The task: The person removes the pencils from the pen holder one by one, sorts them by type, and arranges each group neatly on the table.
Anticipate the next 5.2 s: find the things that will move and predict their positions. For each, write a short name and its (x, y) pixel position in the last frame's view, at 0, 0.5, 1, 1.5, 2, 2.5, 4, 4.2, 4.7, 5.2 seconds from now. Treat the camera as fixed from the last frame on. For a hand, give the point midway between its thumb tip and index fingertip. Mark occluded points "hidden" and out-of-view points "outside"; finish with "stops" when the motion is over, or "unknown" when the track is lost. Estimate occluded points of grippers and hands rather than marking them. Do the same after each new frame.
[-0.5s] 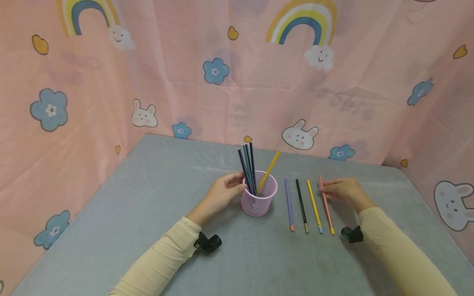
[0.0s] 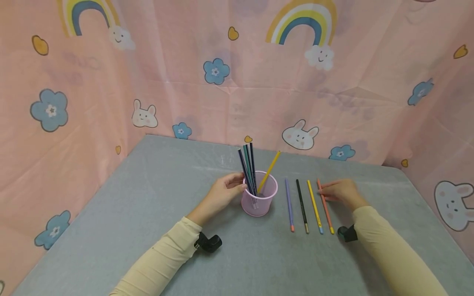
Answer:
yellow pencil with blue eraser: (267, 174) (267, 174) (267, 174) (267, 174) (267, 174) (268, 174) (307, 152) (313, 156) (328, 167) (341, 175)
right hand: (326, 190) (323, 179) (307, 173) (294, 171) (287, 168) (279, 165) (316, 138) (322, 142) (333, 155) (347, 161)

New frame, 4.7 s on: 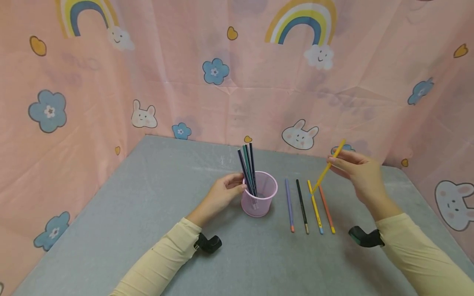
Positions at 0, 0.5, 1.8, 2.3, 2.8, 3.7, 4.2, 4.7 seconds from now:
yellow pencil with blue eraser: (328, 167) (341, 175) (343, 198) (338, 204) stops
right hand: (333, 154) (347, 161) (343, 180) (338, 188) (336, 191) (325, 172) (305, 173) (288, 178)

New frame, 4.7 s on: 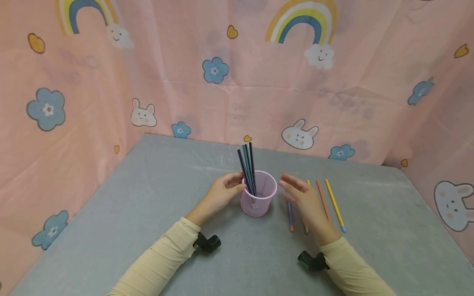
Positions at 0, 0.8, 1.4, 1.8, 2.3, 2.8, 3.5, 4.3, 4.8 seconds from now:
dark striped pencil with white eraser: (246, 176) (246, 176) (246, 176) (246, 176) (247, 175) (246, 173) (237, 159) (231, 176) (227, 187)
left hand: (252, 180) (252, 180) (252, 178) (248, 169) (253, 167) (250, 162) (238, 144) (237, 157) (237, 170)
right hand: (288, 177) (279, 180) (278, 181) unknown

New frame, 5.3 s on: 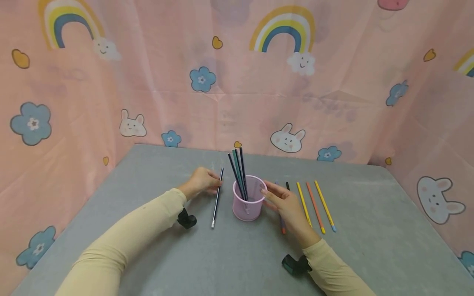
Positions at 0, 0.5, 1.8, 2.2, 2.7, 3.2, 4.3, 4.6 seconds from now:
dark striped pencil with white eraser: (237, 178) (237, 178) (237, 178) (237, 178) (237, 179) (237, 179) (228, 163) (225, 160)
left hand: (229, 182) (228, 186) (233, 172) (241, 173) (243, 169) (241, 168) (231, 149) (229, 146)

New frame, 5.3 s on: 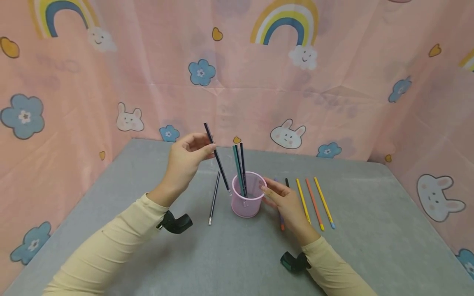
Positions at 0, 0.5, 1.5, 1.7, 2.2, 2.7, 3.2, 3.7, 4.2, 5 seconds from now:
dark striped pencil with white eraser: (218, 159) (216, 175) (206, 187) (204, 189) (204, 194) (205, 196) stops
left hand: (221, 143) (224, 155) (218, 167) (216, 171) (216, 177) (217, 180) (217, 169) (229, 167) (240, 165) (246, 164)

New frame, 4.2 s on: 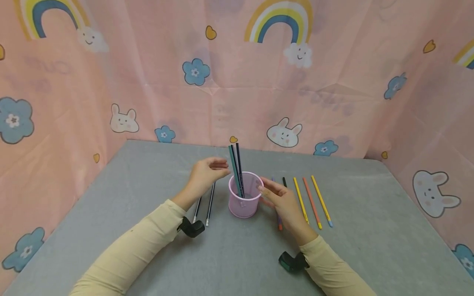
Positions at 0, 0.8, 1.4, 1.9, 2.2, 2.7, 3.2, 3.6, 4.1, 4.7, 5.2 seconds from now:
teal pencil with white eraser: (236, 172) (235, 172) (229, 165) (225, 154) (220, 151) (213, 151) (206, 161) (201, 167) (197, 177) (193, 183) (191, 187)
left hand: (236, 165) (242, 163) (236, 153) (230, 142) (225, 137) (220, 136) (214, 144) (212, 151) (211, 160) (207, 166) (205, 170)

